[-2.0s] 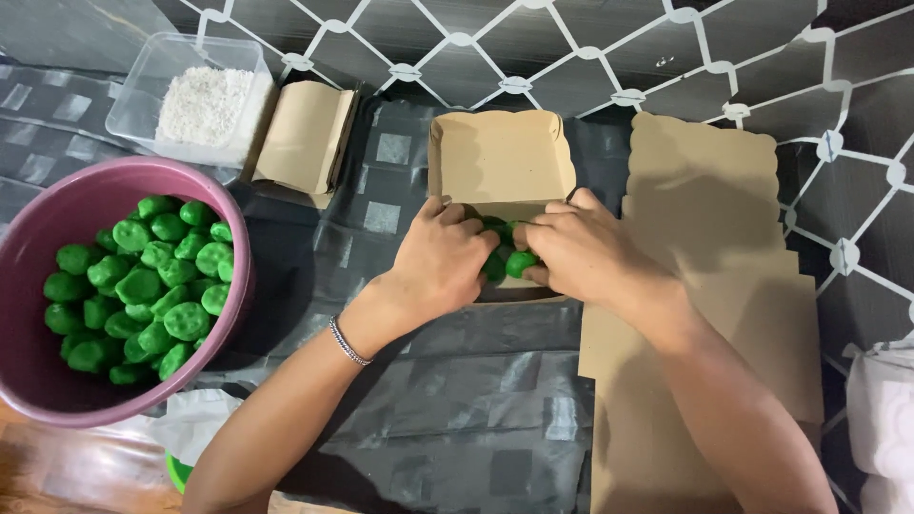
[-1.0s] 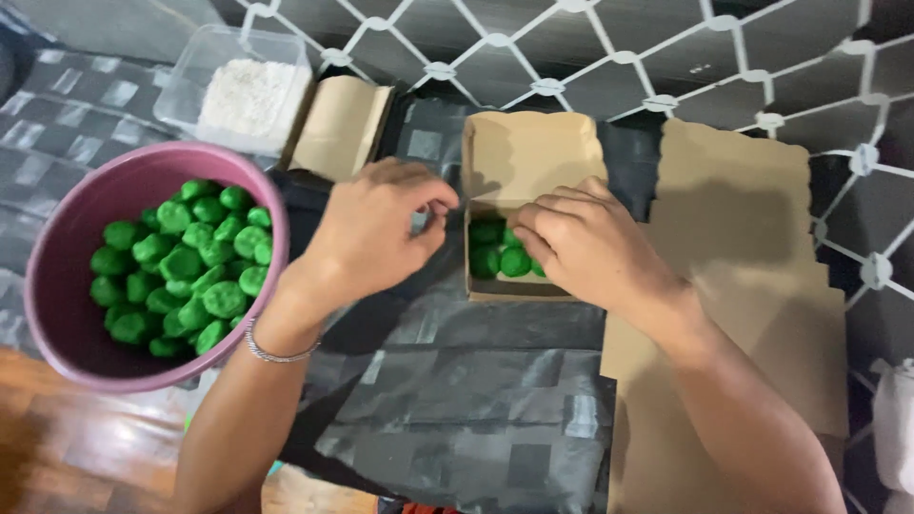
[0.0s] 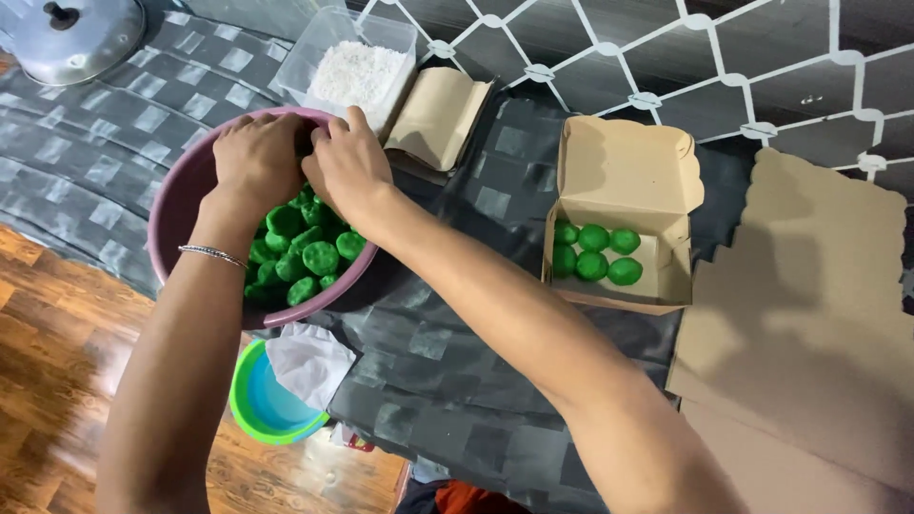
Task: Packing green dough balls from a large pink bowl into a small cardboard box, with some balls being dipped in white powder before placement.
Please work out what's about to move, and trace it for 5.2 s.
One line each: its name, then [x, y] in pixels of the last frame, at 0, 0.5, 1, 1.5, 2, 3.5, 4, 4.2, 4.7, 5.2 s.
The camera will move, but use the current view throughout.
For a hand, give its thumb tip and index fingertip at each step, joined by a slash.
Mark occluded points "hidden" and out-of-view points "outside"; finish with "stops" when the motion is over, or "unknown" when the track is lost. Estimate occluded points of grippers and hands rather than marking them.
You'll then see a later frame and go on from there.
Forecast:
green dough ball: hidden hidden [499, 185] [644, 250] [650, 262] stops
left hand: [306, 153]/[301, 137] [304, 143]/[295, 142] [436, 179]/[434, 151] [620, 245]/[625, 229] [628, 252]/[630, 243] [621, 217]/[619, 215] [621, 260]/[628, 237] [621, 257]/[625, 239] [623, 261]/[632, 239] [617, 246]/[627, 239]
right hand: [333, 162]/[331, 167] [318, 141]/[313, 143] [517, 200]/[512, 184] [668, 259]/[692, 262] [674, 264]/[689, 270] [666, 250]/[664, 258] [665, 264]/[681, 259] [661, 266]/[678, 258] [671, 258]/[696, 263] [677, 252]/[697, 261]

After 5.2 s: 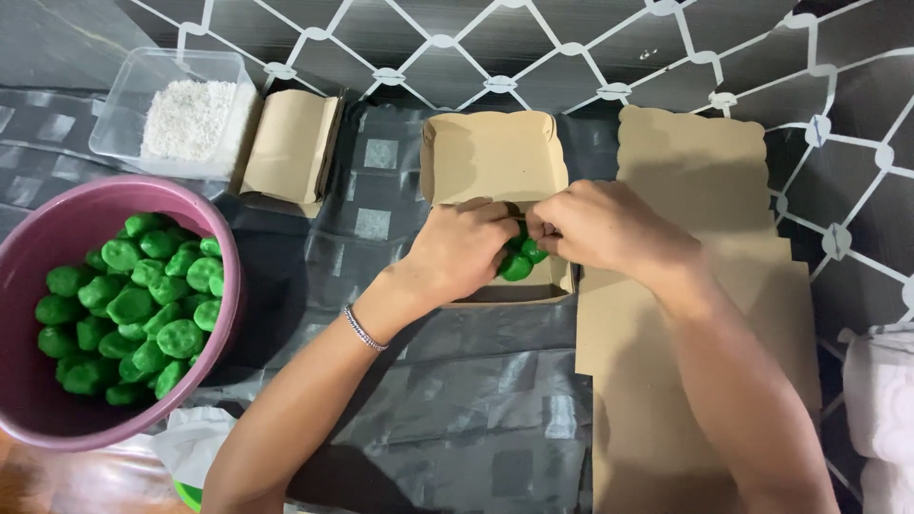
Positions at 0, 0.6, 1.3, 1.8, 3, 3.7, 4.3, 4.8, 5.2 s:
left hand: [498, 246]/[506, 236] [462, 202]/[457, 212] [422, 239]/[410, 211] [399, 252]/[397, 228] [387, 240]/[370, 259] [336, 261]/[320, 273] [340, 280]/[326, 286] [334, 283]/[321, 288] [393, 253]/[377, 258]
right hand: [548, 242]/[568, 247] [566, 223]/[576, 235] [482, 205]/[474, 201] [246, 145]/[227, 144] [212, 158]/[203, 163] [210, 141]/[201, 148] [218, 158]/[205, 164] [205, 150]/[204, 166] [196, 161]/[200, 181]

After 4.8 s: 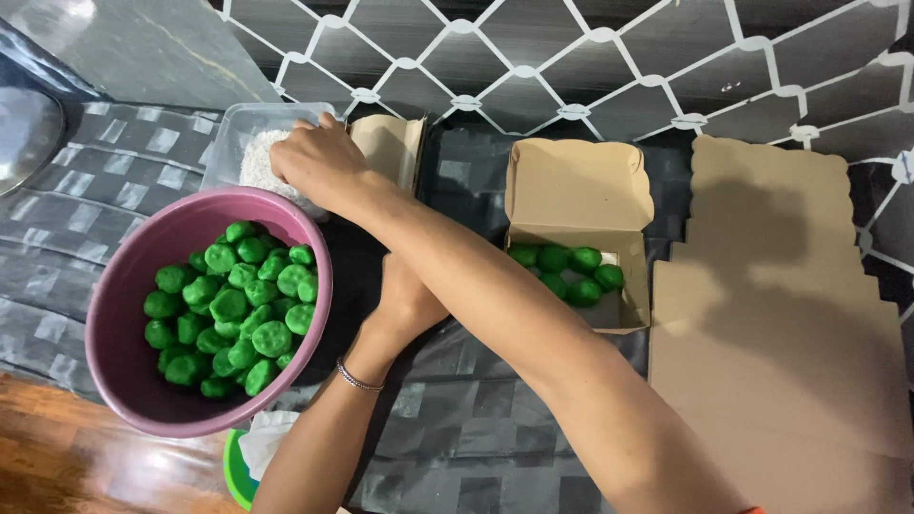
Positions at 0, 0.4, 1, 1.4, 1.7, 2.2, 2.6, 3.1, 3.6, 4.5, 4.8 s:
left hand: [396, 299]/[383, 303] [459, 273]/[442, 277] [495, 274]/[467, 236] [526, 325]/[506, 240] [528, 338]/[510, 244] [522, 333]/[507, 245] [524, 333]/[509, 244] [525, 331]/[510, 244] [527, 326]/[508, 244] [403, 254]/[381, 222] [413, 239]/[382, 188]
right hand: [295, 171]/[293, 186] [285, 180]/[287, 199] [325, 175]/[330, 184] [532, 267]/[514, 268] [536, 313]/[531, 328] [538, 312]/[555, 331] [534, 317]/[540, 335] [544, 308]/[546, 322] [525, 279]/[521, 292] [300, 188]/[287, 181] [294, 168]/[291, 174]

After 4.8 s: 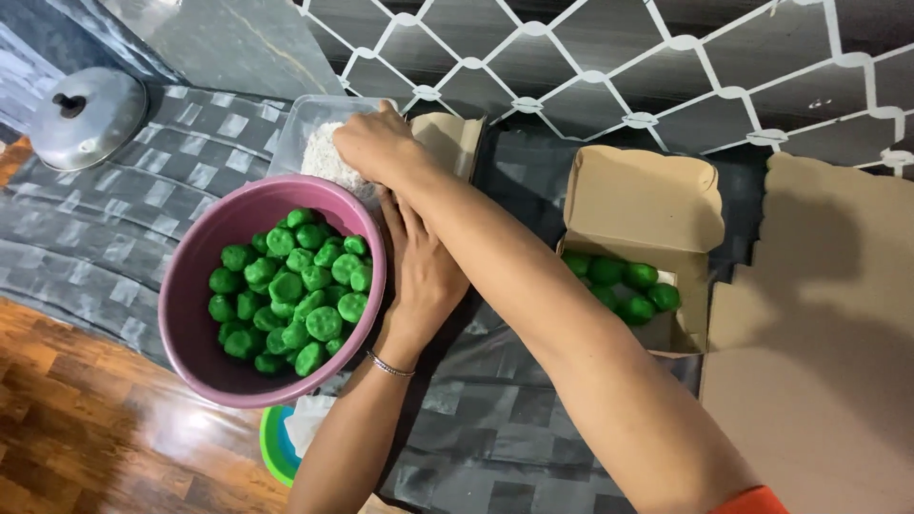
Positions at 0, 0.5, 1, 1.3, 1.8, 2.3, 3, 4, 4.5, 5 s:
left hand: [472, 233]/[446, 181] [465, 232]/[446, 184] [463, 226]/[452, 181] [470, 226]/[433, 167] [495, 237]/[466, 183] [594, 331]/[588, 241] [589, 327]/[604, 271] [588, 306]/[599, 261] [580, 301]/[589, 264] [557, 275]/[551, 230]
right hand: [357, 156]/[354, 161] [348, 143]/[351, 159] [353, 147]/[349, 158] [351, 150]/[344, 152] [429, 148]/[426, 141] [670, 281]/[663, 286] [620, 311]/[639, 333] [614, 320]/[617, 327] [618, 306]/[617, 319] [579, 270]/[575, 285]

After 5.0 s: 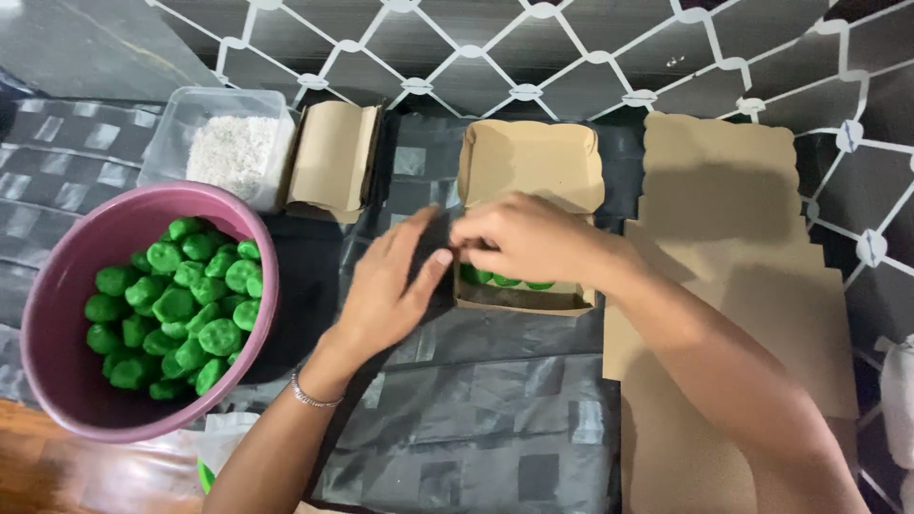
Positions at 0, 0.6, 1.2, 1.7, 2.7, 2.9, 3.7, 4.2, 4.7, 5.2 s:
clear plastic tub of white powder: [220, 148] [230, 149] [262, 94] [369, 312] [341, 334] stops
left hand: [449, 253]/[440, 209] [259, 278]/[259, 280] [270, 279]/[245, 261] [229, 284]/[235, 258] [437, 460]/[427, 394] [394, 404]/[413, 383] [368, 316]/[357, 337] [340, 322]/[355, 301] [371, 308]/[368, 297] [434, 330]/[418, 309]
right hand: [469, 245]/[469, 260] [284, 200]/[265, 204] [304, 167]/[316, 170] [441, 381]/[440, 380] [458, 375]/[439, 351] [514, 332]/[506, 313] [397, 297]/[398, 308] [414, 286]/[408, 300] [415, 284]/[408, 302] [438, 272]/[434, 276]

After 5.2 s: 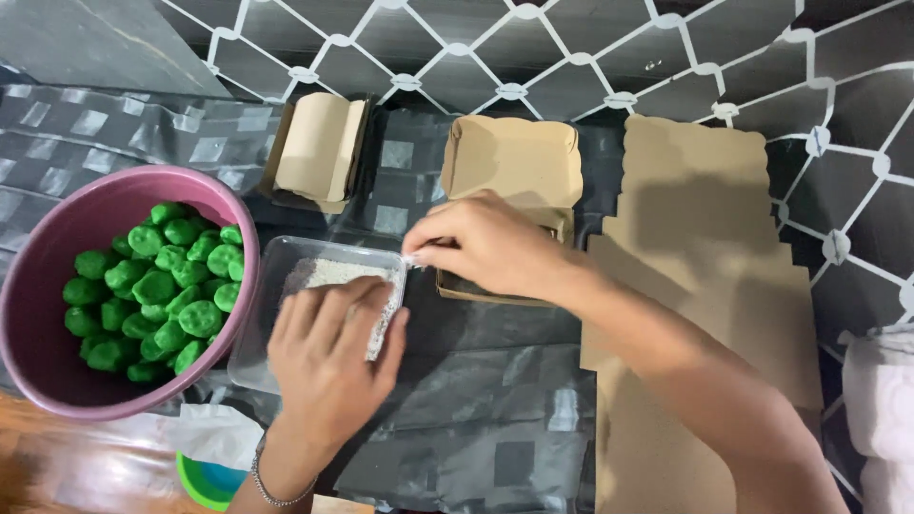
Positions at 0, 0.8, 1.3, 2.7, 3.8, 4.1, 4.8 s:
left hand: [404, 308]/[389, 288] [477, 321]/[493, 311] [462, 343]/[488, 321] [481, 366]/[483, 329] [480, 343]/[490, 316] [478, 346]/[490, 309] [492, 362]/[496, 316]
right hand: [411, 255]/[407, 260] [526, 275]/[541, 291] [556, 286]/[552, 291] [385, 268]/[375, 294] [401, 267]/[378, 289] [376, 266]/[385, 281] [534, 271]/[528, 275]

